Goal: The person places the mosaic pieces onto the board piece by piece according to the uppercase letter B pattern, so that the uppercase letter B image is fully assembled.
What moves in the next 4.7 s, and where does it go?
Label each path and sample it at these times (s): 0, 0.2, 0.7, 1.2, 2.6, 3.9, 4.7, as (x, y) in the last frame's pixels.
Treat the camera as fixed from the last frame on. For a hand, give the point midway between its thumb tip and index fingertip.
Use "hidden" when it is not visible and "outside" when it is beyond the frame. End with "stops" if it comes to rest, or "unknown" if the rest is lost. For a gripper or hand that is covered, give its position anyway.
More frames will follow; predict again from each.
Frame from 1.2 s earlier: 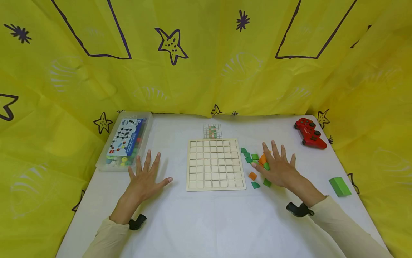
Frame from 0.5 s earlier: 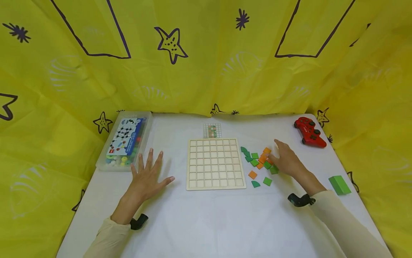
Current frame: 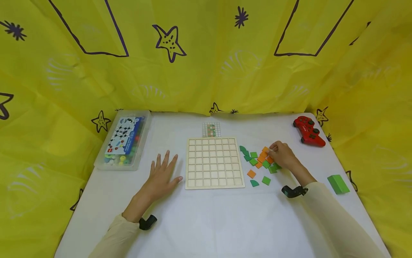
orange square tile: (265, 150) (265, 149) (266, 147) (262, 143) (205, 148) stops
light green square tile: (254, 155) (254, 155) (254, 155) (254, 155) (254, 155) (252, 151) (251, 146)
left hand: (181, 167) (186, 169) (189, 172) unknown
right hand: (273, 150) (272, 150) (269, 147) (266, 143) (208, 149) (260, 146) (254, 145)

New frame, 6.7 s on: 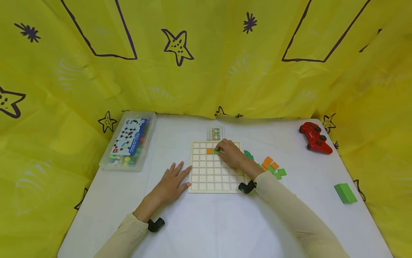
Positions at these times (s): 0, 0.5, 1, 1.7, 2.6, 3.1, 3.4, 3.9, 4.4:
dark green quarter-circle tile: (247, 153) (246, 152) (246, 150) (247, 146) (239, 144) (225, 150) stops
right hand: (219, 152) (235, 147) (250, 149) (250, 147) (241, 144) (227, 150) (225, 151) (227, 153) (264, 156)

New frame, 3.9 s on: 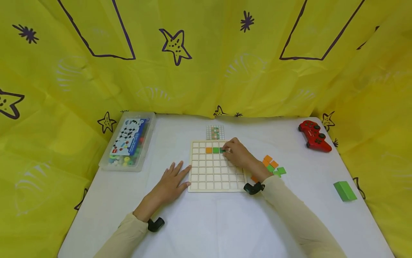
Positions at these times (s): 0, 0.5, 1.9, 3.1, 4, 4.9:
light green square tile: (281, 171) hidden (282, 168) (213, 155) (209, 157) (209, 157)
right hand: (227, 152) (264, 154) (285, 169) (214, 155) (219, 157) (275, 159)

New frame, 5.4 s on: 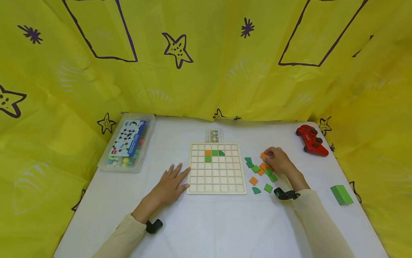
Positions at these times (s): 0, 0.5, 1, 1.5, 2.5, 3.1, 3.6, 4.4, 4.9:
orange square tile: (264, 156) (252, 151) (228, 157) (222, 159) stops
orange square tile: (272, 167) (272, 167) (272, 167) (272, 167) (272, 167) (273, 163) (267, 157) (236, 154) (212, 164)
right hand: (268, 157) (256, 151) (231, 157) (224, 160) (275, 164) (278, 164) (271, 157) (239, 153) (215, 164)

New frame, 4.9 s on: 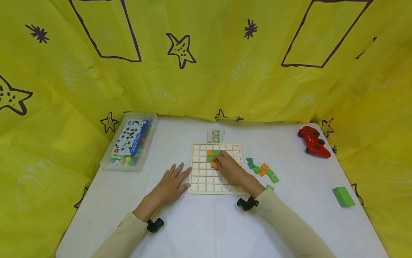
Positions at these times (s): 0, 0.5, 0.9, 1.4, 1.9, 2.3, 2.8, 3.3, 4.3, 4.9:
light green square tile: (274, 179) (274, 179) (274, 179) (273, 177) (278, 176) (280, 172) (267, 157) (232, 159) (217, 165) (217, 165)
right hand: (216, 164) (212, 168) (221, 166) (273, 172) (282, 178) (283, 172) (269, 157) (235, 159) (220, 168) (254, 161)

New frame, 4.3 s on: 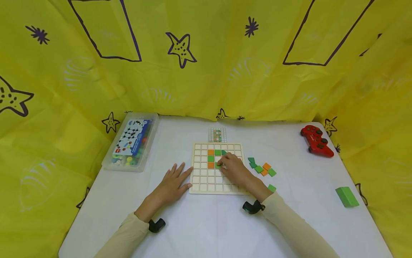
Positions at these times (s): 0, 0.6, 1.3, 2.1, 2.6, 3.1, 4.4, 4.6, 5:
dark green quarter-circle tile: (251, 160) (251, 159) (247, 154) (228, 163) (225, 165) (225, 165) (225, 165) (225, 165) hidden
light green square tile: (272, 172) (272, 172) (272, 172) (272, 172) (272, 172) (272, 172) (254, 155) (232, 162) (212, 172)
right hand: (222, 168) (255, 161) (248, 156) (229, 164) (228, 168) (241, 161) (256, 156) (236, 161) (215, 174)

